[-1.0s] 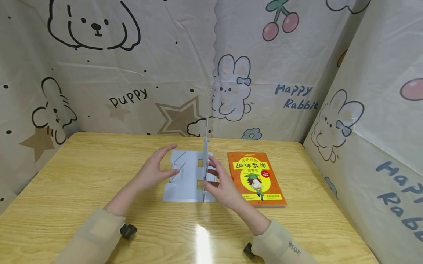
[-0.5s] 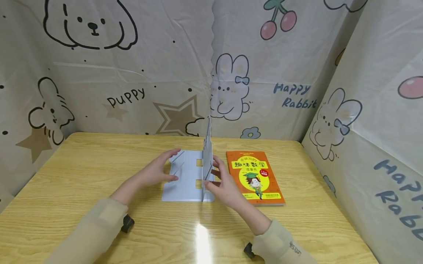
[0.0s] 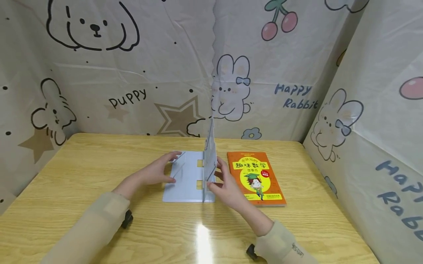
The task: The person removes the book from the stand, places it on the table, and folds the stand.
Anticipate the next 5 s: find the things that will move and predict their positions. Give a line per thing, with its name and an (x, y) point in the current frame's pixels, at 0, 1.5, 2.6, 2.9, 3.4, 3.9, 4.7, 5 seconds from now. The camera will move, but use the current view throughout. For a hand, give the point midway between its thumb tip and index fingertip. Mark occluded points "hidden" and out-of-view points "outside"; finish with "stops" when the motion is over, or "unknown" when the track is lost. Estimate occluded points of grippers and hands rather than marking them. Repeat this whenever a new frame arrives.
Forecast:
left hand: (180, 166) (186, 169) (185, 173) (185, 172) (183, 161) (180, 151) (192, 152) (192, 152)

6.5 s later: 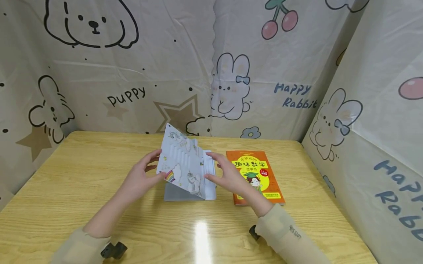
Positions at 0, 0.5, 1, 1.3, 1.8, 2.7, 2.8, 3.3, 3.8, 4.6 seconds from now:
left hand: (166, 161) (157, 167) (153, 171) (152, 173) (151, 177) (152, 182) (152, 183) (159, 174) (180, 170) (181, 174)

